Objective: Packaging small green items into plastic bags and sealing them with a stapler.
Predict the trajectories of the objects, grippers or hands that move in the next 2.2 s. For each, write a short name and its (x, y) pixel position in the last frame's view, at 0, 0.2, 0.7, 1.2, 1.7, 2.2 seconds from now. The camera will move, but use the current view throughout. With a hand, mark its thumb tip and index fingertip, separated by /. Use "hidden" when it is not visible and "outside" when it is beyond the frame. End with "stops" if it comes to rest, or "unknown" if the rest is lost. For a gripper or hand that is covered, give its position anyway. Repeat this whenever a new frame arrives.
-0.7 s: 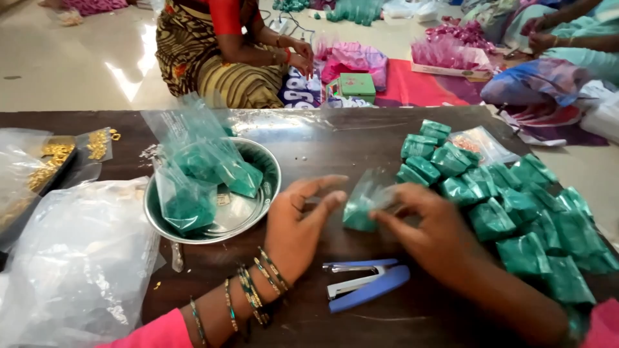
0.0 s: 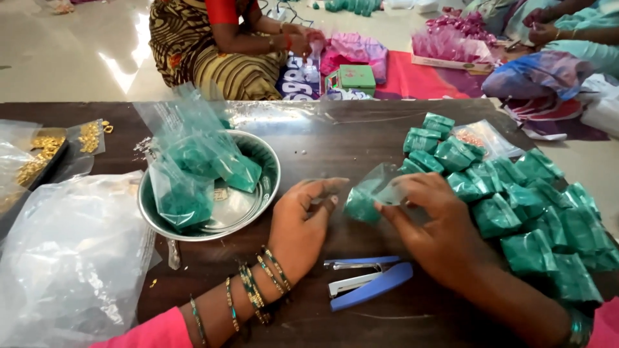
left hand: (333, 200)/(343, 183) (334, 201)/(346, 186) (332, 202)/(342, 184) (328, 215)/(349, 186) (326, 214)/(349, 186) (339, 219)/(349, 183)
right hand: (382, 209)/(389, 198) (380, 214)/(384, 203) (380, 208)/(389, 197) (381, 212)/(379, 202) (380, 213)/(375, 205) (378, 207)/(375, 197)

